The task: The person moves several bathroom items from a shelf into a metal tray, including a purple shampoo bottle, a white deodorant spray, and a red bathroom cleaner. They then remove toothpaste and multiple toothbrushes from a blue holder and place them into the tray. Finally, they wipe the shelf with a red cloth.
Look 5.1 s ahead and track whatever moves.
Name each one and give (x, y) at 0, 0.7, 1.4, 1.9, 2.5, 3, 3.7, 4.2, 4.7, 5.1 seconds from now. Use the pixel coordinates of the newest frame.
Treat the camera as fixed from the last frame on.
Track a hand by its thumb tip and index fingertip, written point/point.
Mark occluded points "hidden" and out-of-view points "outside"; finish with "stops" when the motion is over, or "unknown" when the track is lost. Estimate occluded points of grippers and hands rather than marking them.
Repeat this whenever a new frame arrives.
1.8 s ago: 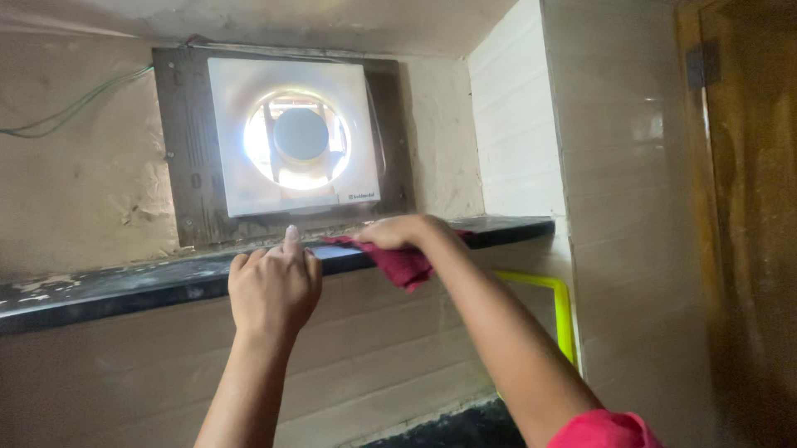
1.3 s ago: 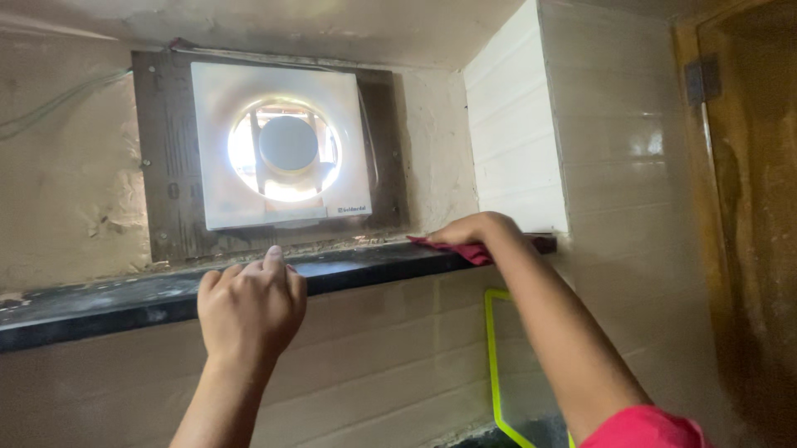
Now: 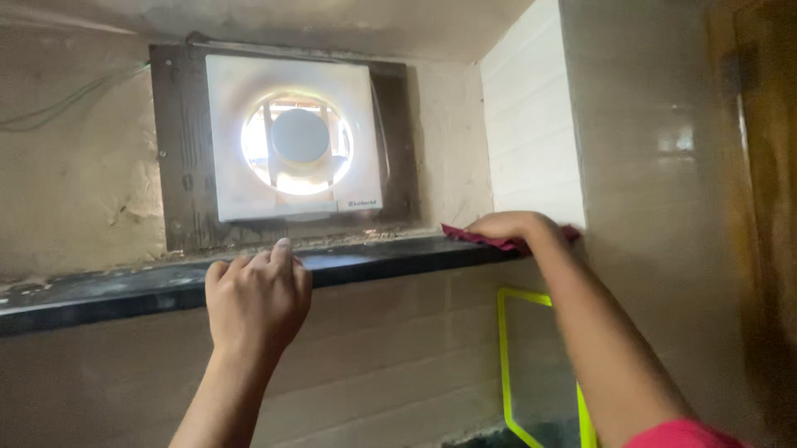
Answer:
red cloth: (501, 241) (453, 285) (488, 267) (527, 261) (407, 281) (428, 284) (482, 241) (448, 257) (362, 282) (359, 283)
left hand: (289, 257)/(282, 250) (298, 267)/(288, 272) (292, 265)/(287, 273) (295, 265)/(286, 275) (294, 262)/(285, 273) (297, 264)/(286, 274) (294, 269)/(279, 285) (290, 273)/(279, 286) (293, 280)/(280, 285) (275, 246)/(261, 258)
right hand: (465, 235)/(468, 249) (411, 249)/(416, 259) (466, 245)/(465, 249) (515, 236)/(512, 244) (366, 238)/(371, 248) (376, 247)/(385, 255) (450, 239)/(468, 236) (403, 252)/(419, 253) (308, 264)/(326, 277) (369, 178)/(342, 200)

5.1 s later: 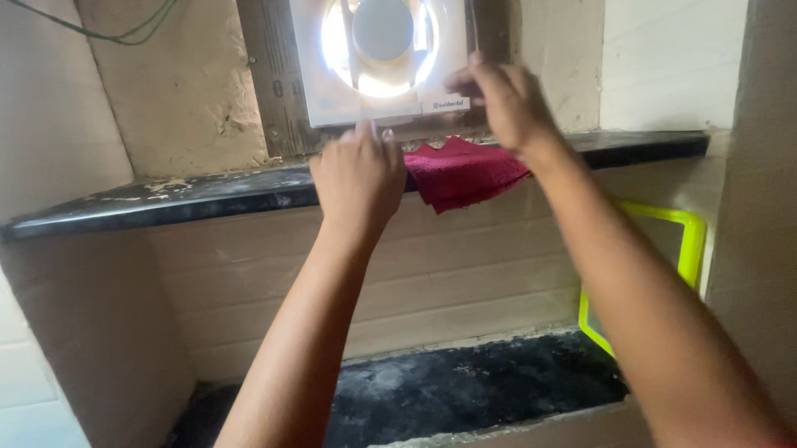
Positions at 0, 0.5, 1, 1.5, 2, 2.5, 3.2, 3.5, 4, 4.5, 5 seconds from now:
red cloth: (463, 172) (453, 176) (420, 185) (369, 192) (356, 189) (322, 195) (254, 194) (238, 197) (177, 203) (126, 207) (108, 210)
left hand: (385, 133)/(373, 144) (518, 140)/(496, 154) (469, 146)/(446, 157) (413, 153)/(396, 164) (406, 151)/(388, 168) (373, 145)/(360, 188) (299, 152)/(284, 175) (282, 153)/(280, 169) (218, 157)/(215, 187) (167, 167)/(159, 206) (150, 172)/(139, 199)
right hand: (481, 56)/(450, 86) (555, 122)/(530, 127) (542, 142)/(534, 150) (542, 151)/(533, 156) (449, 156)/(466, 156) (379, 151)/(386, 155) (340, 172)/(352, 161) (351, 169)/(362, 161) (358, 162)/(371, 157) (361, 159)/(369, 162) (362, 171)/(370, 164)

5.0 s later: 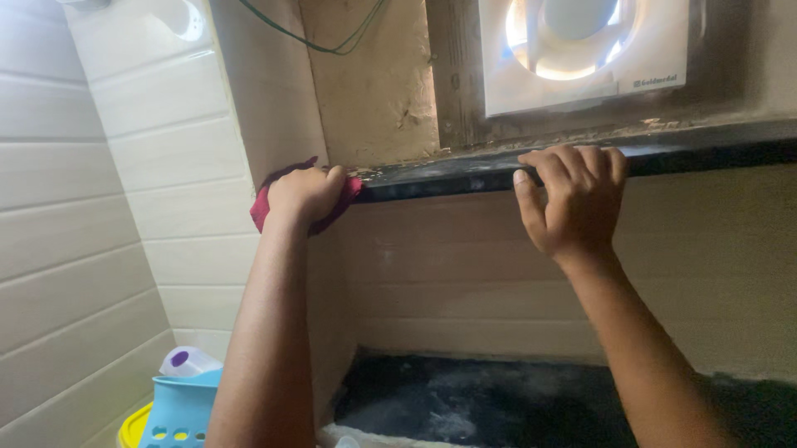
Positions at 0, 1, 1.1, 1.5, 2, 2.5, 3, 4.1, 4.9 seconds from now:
red cloth: (306, 199) (309, 211) (307, 209) (308, 197) (309, 171) (316, 167) (311, 168) (307, 203) (319, 183)
left hand: (334, 169)/(323, 190) (334, 174)/(330, 179) (332, 172)/(329, 182) (343, 165)/(328, 192) (346, 164)/(337, 190) (350, 169)/(335, 190) (366, 164)/(350, 183) (334, 164)/(332, 182) (358, 169)/(348, 190)
right hand: (521, 170)/(529, 163) (512, 180)/(529, 159) (511, 179)/(531, 157) (506, 182)/(531, 150) (504, 190)/(530, 155) (509, 195)/(531, 157) (500, 200)/(523, 162) (514, 195)/(531, 161) (517, 194)/(541, 160)

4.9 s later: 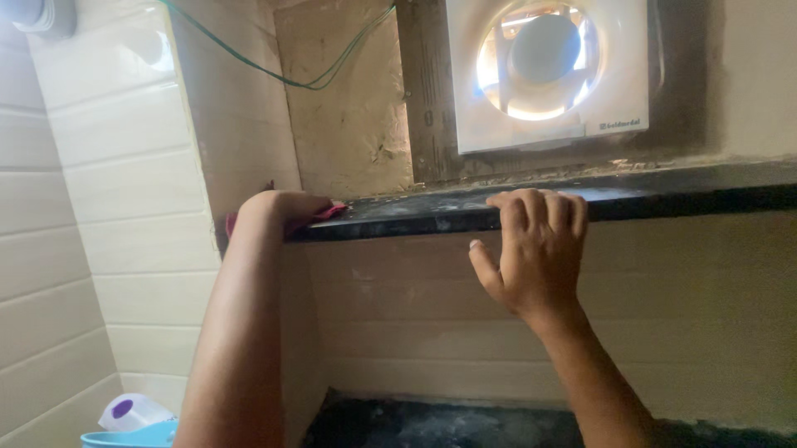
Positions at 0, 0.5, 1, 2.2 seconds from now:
red cloth: (293, 219) (332, 218) (405, 212) (314, 222)
left hand: (332, 206)/(323, 226) (372, 209)/(369, 219) (449, 196)/(443, 216) (356, 195)/(351, 217)

